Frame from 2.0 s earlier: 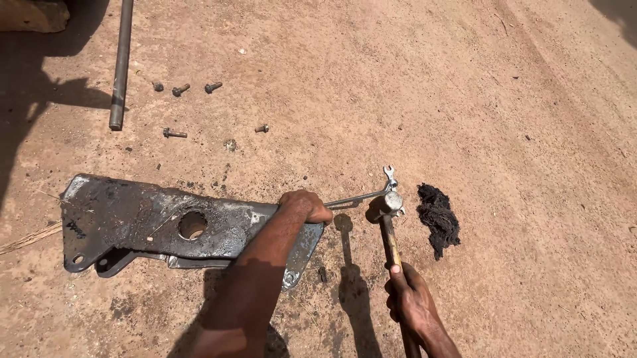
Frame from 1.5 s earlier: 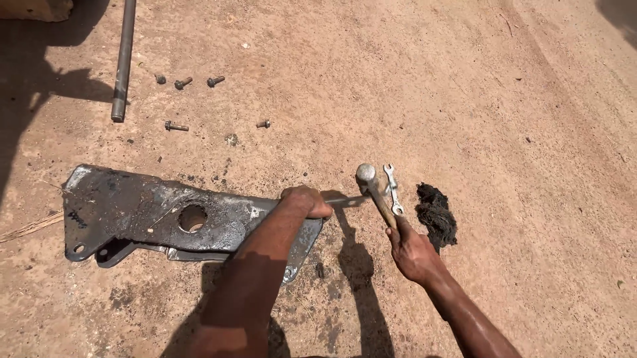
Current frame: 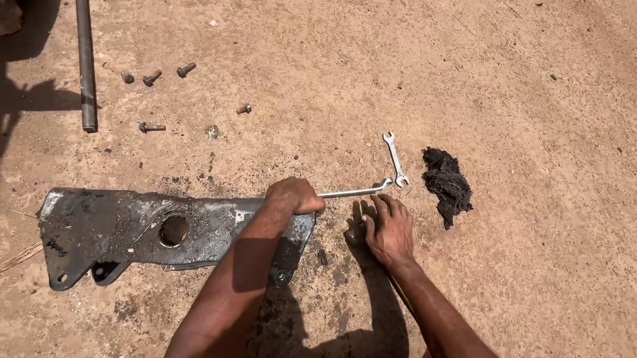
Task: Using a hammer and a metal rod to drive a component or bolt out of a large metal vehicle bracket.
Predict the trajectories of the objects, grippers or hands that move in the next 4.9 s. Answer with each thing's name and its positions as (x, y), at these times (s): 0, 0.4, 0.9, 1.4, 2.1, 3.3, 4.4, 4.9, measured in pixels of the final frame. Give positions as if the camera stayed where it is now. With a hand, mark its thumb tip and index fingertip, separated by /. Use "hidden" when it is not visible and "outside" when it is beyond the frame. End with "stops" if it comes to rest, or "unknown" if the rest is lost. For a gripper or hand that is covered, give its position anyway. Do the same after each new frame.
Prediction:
wooden-handled sledge hammer: (396, 285) (381, 261) (381, 261) (381, 261) (401, 185) (389, 200) (400, 255) (383, 262)
long offset ring spanner: (348, 193) (337, 188) (338, 188) (350, 180) (347, 175) (348, 192) (351, 196) (335, 198)
left hand: (318, 209)/(301, 210) (315, 210)/(302, 211) (317, 209)/(303, 208) (321, 203)/(304, 202) (323, 196)/(304, 195) (320, 204)/(303, 208) (324, 208)/(305, 211) (312, 212)/(300, 215)
right hand: (365, 219)/(376, 198) (346, 191)/(347, 184) (350, 185)/(346, 182) (384, 233)/(394, 217) (416, 211)/(400, 204) (394, 202)/(398, 210) (404, 266)/(418, 268) (346, 202)/(345, 193)

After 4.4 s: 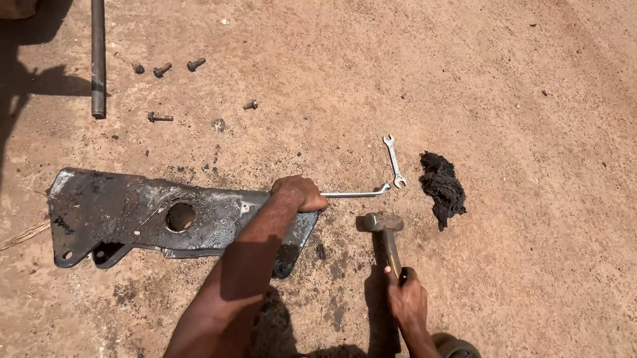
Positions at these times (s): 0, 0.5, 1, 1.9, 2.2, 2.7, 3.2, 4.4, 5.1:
wooden-handled sledge hammer: (391, 254) (375, 259) (375, 259) (375, 259) (373, 254) (370, 261) (367, 266) (395, 189) (403, 206)
long offset ring spanner: (347, 195) (332, 197) (331, 181) (347, 188) (345, 188) (347, 191) (342, 191) (336, 192) (340, 197)
large grey metal vehicle bracket: (176, 217) (171, 218) (175, 218) (175, 215) (173, 217) (167, 223) (161, 224) (156, 216) (160, 217)
left hand: (321, 205)/(303, 208) (310, 209)/(298, 211) (314, 211)/(301, 211) (311, 207)/(301, 209) (310, 208)/(299, 210) (318, 213)/(303, 206) (311, 216)/(298, 208) (308, 202)/(289, 205) (316, 203)/(293, 206)
right hand: (394, 264)/(407, 268) (342, 201)/(341, 193) (346, 183)/(342, 181) (373, 216)/(384, 196) (370, 272)/(385, 269) (362, 276)/(382, 271) (361, 289)/(379, 281) (403, 198)/(392, 215) (405, 219)/(396, 238)

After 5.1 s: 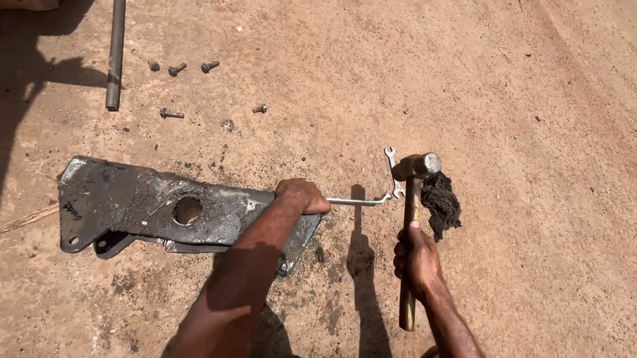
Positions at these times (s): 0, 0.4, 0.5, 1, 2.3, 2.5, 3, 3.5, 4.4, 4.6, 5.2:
wooden-handled sledge hammer: (412, 212) (388, 233) (399, 236) (367, 232) (394, 280) (394, 280) (385, 260) (402, 239) (446, 144) (543, 79) (400, 237)
long offset ring spanner: (351, 202) (351, 200) (356, 200) (353, 206) (342, 199) (343, 198) (355, 191) (354, 189) (357, 192) stops
left hand: (328, 206)/(306, 208) (329, 211)/(310, 210) (330, 213)/(310, 210) (325, 220)/(303, 217) (323, 220)/(306, 213) (323, 219)/(305, 213) (323, 213)/(307, 214) (333, 216)/(313, 207) (330, 204)/(311, 202) stops
right hand: (413, 224)/(403, 242) (390, 244)/(391, 245) (396, 251)/(395, 254) (372, 227)/(386, 212) (358, 193)/(352, 197) (352, 202)/(350, 193) (379, 285)/(397, 276) (397, 254)/(390, 261) (454, 173)/(435, 188) (487, 156)/(455, 154) (406, 250)/(390, 263)

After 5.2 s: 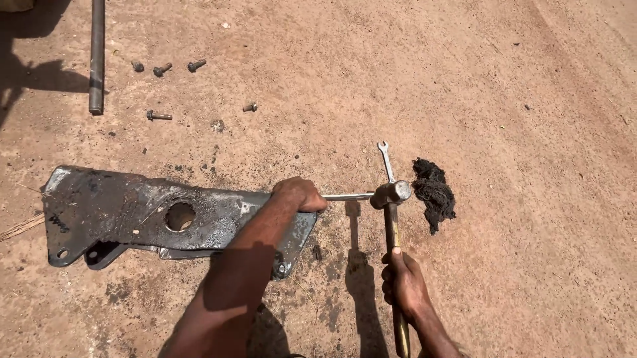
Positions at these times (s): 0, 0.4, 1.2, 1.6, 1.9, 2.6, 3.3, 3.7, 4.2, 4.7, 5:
wooden-handled sledge hammer: (393, 239) (404, 187) (384, 262) (384, 262) (384, 262) (384, 262) (378, 233) (346, 153) (407, 74) (387, 175) (358, 219)
long offset ring spanner: (348, 197) (346, 195) (341, 201) (333, 196) (335, 194) (346, 194) (345, 183) (342, 185) (339, 195) (340, 196) (333, 200)
left hand: (322, 206)/(304, 206) (321, 208)/(303, 210) (317, 215)/(303, 217) (315, 216)/(303, 217) (314, 213)/(301, 214) (313, 214)/(300, 215) (317, 201)/(300, 204) (311, 202)/(291, 199) (307, 207)/(294, 208) stops
right hand: (399, 250)/(383, 263) (395, 217)/(389, 229) (356, 208)/(364, 189) (339, 199)/(338, 194) (344, 193)/(340, 192) (363, 220)/(369, 201) (390, 246)/(382, 247) (385, 186)/(386, 165) (442, 136)/(429, 119) (405, 193)/(392, 200) (371, 228)/(377, 226)

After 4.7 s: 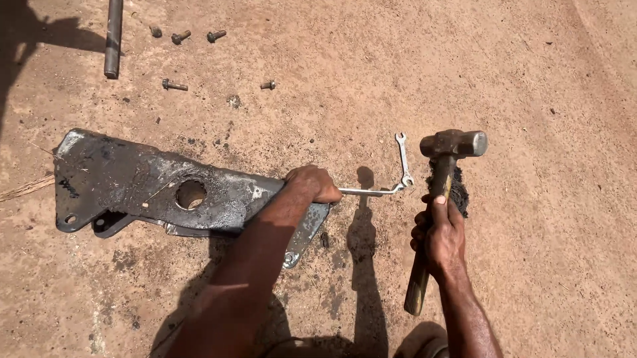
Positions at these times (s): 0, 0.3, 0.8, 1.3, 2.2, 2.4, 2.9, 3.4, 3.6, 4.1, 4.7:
wooden-handled sledge hammer: (442, 187) (391, 223) (403, 257) (427, 270) (427, 270) (427, 270) (427, 270) (427, 270) (427, 270) (427, 270) (364, 252)
long offset ring spanner: (365, 191) (358, 194) (367, 200) (364, 193) (355, 191) (355, 190) (360, 195) (360, 167) (355, 154) (332, 149) (346, 133)
large grey metal vehicle bracket: (186, 193) (186, 195) (192, 207) (196, 208) (189, 206) (189, 206) (197, 204) (201, 200) (209, 199) (177, 198) (186, 182)
left hand: (337, 197)/(316, 198) (334, 201)/(317, 202) (335, 210)/(319, 209) (333, 214)/(321, 212) (331, 214)/(316, 211) (332, 214)/(316, 209) (336, 259)/(333, 219) (326, 234)/(338, 209) (344, 218)/(338, 183) (320, 173)/(298, 168) (328, 167)/(303, 156)
right hand: (440, 198)/(424, 203) (394, 228)/(400, 225) (392, 250)/(401, 242) (373, 196)/(371, 195) (374, 187)/(368, 186) (373, 192)/(367, 185) (367, 197)/(365, 190) (361, 169)/(362, 164) (356, 151)/(359, 152) (338, 149)/(340, 150) (352, 268)/(367, 264)

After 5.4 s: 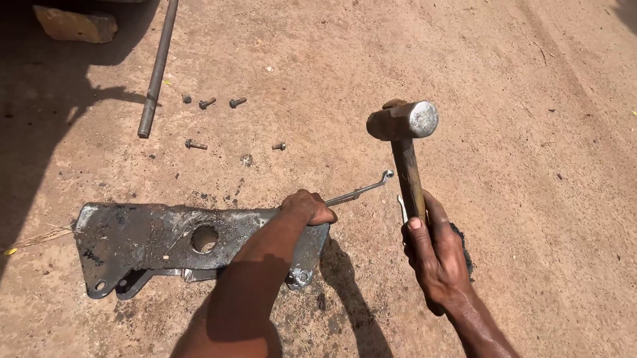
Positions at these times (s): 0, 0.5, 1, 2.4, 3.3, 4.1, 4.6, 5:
wooden-handled sledge hammer: (408, 179) (401, 191) (396, 201) (397, 282) (397, 282) (399, 251) (393, 217) (522, 120)
long offset ring spanner: (353, 194) (353, 191) (354, 198) (337, 200) (354, 201) (362, 194) (357, 199) (359, 205)
left hand: (332, 220)/(315, 215) (325, 216)/(313, 216) (331, 218)/(315, 217) (326, 228)/(312, 229) (329, 224)/(313, 227) (340, 220)/(318, 212) (331, 220)/(316, 223) (335, 222)/(317, 221)
right hand: (416, 218)/(421, 189) (400, 215)/(407, 209) (395, 227)/(398, 228) (338, 204)/(340, 201) (362, 216)/(368, 200) (403, 275)/(389, 288) (409, 236)/(408, 238) (485, 172)/(459, 194)

